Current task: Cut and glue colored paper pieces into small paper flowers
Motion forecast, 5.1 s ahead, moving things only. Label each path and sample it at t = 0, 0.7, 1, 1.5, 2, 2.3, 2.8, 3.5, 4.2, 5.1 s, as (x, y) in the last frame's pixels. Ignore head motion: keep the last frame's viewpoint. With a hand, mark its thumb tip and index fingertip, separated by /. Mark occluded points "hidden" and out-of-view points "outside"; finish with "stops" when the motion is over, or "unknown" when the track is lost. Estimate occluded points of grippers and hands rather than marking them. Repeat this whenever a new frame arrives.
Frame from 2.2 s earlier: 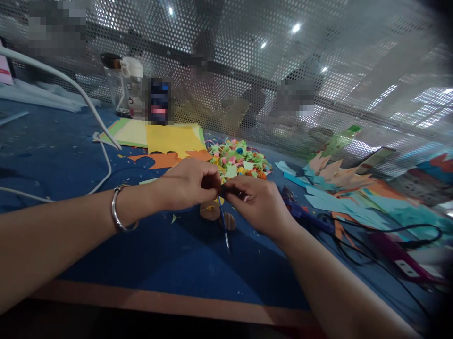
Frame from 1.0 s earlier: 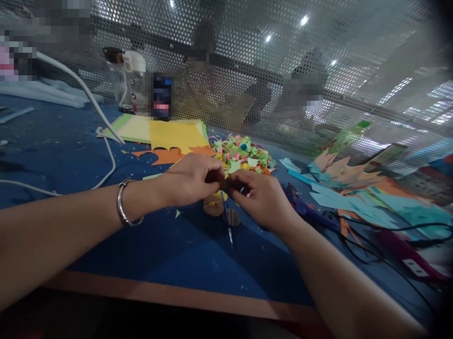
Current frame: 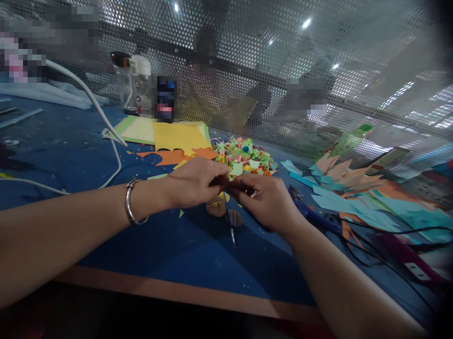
small blue paper flower: (226, 182) (224, 174) (226, 169) (227, 177) (232, 176) (233, 181) (232, 172) (240, 178) (239, 181) (240, 186)
blue hot glue gun: (314, 215) (307, 209) (305, 209) (308, 207) (314, 205) (302, 208) (298, 205) (309, 198) (301, 205) (297, 212)
blue paper scrap with round cutout: hidden (251, 181) (251, 181) (251, 181) (241, 188) (235, 192) (234, 193) (231, 201) (228, 210) (228, 210)
left hand: (221, 187)/(223, 190) (218, 174)/(218, 173) (221, 175)/(219, 173) (223, 177)/(221, 175) (224, 183)/(223, 182) (224, 186)/(224, 186) (231, 178)/(225, 172) (239, 183)/(233, 177) (230, 187)/(230, 183) (226, 191)/(232, 188)
right hand: (233, 190)/(231, 196) (308, 211)/(302, 202) (307, 213)/(300, 204) (306, 215)/(306, 206) (296, 217)/(290, 219) (286, 220)/(279, 217) (283, 216)/(278, 219) (290, 210)/(283, 211) (287, 217)/(279, 215) (284, 222)/(277, 221)

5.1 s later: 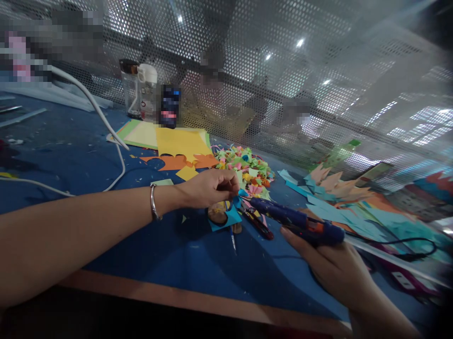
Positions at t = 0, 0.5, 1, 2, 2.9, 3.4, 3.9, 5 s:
small blue paper flower: (242, 194) (242, 194) (242, 195) (241, 192) (230, 174) (228, 172) (227, 172) (239, 179)
blue hot glue gun: (297, 221) (297, 220) (296, 222) (321, 217) (301, 215) (321, 229) stops
left hand: (229, 199)/(234, 195) (229, 198)/(235, 196) (229, 198)/(234, 196) (232, 196)/(233, 192) (225, 180)/(222, 179) (221, 177)/(222, 175) (221, 177)/(221, 174) (238, 191)/(232, 184)
right hand: (284, 230)/(277, 229) (286, 230)/(279, 234) (285, 232)/(277, 231) (300, 227)/(294, 224) (313, 225)/(301, 214) (241, 207)/(234, 209) (222, 207)/(218, 210) (248, 181)/(251, 181)

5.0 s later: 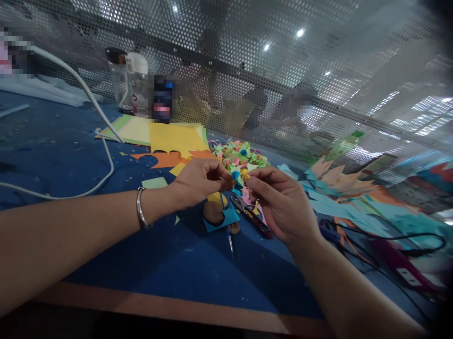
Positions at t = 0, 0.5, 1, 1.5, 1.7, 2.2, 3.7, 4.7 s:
small yellow paper flower piece: (245, 173) (245, 174) (244, 173) (242, 182) (241, 184) hidden hidden hidden
left hand: (235, 189)/(229, 181) (235, 187)/(230, 182) (235, 187)/(230, 182) (232, 188)/(228, 186) (230, 190)/(228, 188) stops
right hand: (245, 178)/(248, 178) (244, 179)/(247, 178) (243, 180)/(244, 179) (244, 184)/(242, 177) (244, 185)/(240, 181) (244, 183)/(241, 182) (241, 189)/(242, 182) (243, 187)/(243, 179)

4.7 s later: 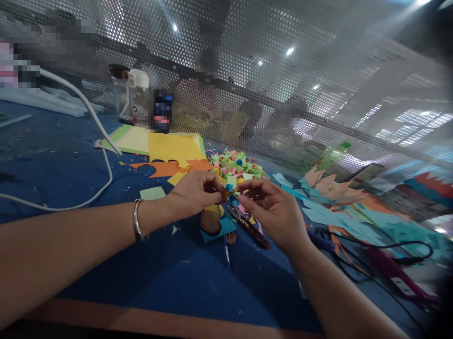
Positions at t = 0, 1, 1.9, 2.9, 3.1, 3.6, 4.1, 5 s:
small blue paper flower: (230, 188) (231, 190) (233, 200) (255, 181) (261, 178) hidden hidden hidden
blue paper scrap with round cutout: (225, 227) (225, 227) (225, 227) (225, 227) (225, 227) (229, 209) (227, 199) (227, 198)
left hand: (224, 198)/(223, 196) (232, 185)/(227, 180) (238, 196)/(232, 186) (212, 180)/(217, 176) (211, 183)/(216, 180) (211, 197)/(217, 195) (213, 195)/(218, 196) (211, 204)/(209, 203)
right hand: (239, 197)/(239, 190) (241, 197)/(239, 196) (240, 202)/(237, 203) (256, 185)/(257, 183) (261, 179)/(263, 180) (239, 201)/(233, 197) (232, 216)/(232, 214) (229, 219)/(228, 215)

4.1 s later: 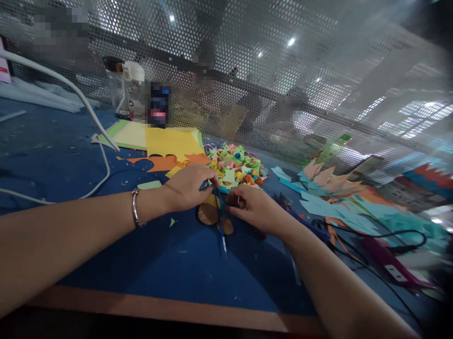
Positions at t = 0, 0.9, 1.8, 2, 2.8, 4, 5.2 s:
small yellow paper scrap: (174, 171) (174, 171) (174, 171) (183, 178) outside stops
yellow paper sheet with scalloped edge: (173, 141) (173, 141) (173, 141) (173, 141) (173, 141) (173, 141) (172, 129)
left hand: (209, 188)/(215, 189) (208, 197)/(206, 196) (177, 162)/(181, 161) (178, 174)/(183, 168) (195, 166)/(192, 166) (166, 197)/(171, 179) (182, 145)/(185, 149)
right hand: (229, 208)/(229, 207) (226, 211)/(225, 207) (259, 215)/(264, 217) (262, 207)/(268, 212) (233, 211)/(234, 216) (226, 214)/(224, 217) (232, 204)/(232, 210)

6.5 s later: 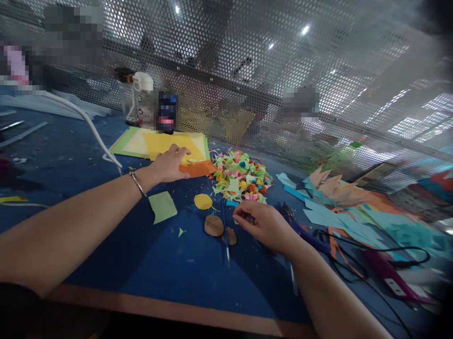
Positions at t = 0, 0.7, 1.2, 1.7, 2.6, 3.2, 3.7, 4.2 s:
orange paper strip with cutouts: (196, 169) (187, 171) (190, 175) (190, 175) (201, 165) (234, 175) (224, 194) (221, 159)
left hand: (191, 175)/(190, 155) (180, 168)/(184, 162) (183, 166)/(189, 162) (189, 174)/(188, 163) (208, 150)/(201, 147) (232, 175)/(223, 174) (230, 177)/(224, 175) (229, 173)/(231, 171)
right hand: (236, 217)/(237, 222) (235, 219)/(235, 224) (235, 220)/(236, 226) (235, 221)/(235, 226) (236, 210)/(237, 215) (242, 199)/(241, 204) (242, 198)/(240, 206) (239, 204)/(241, 209)

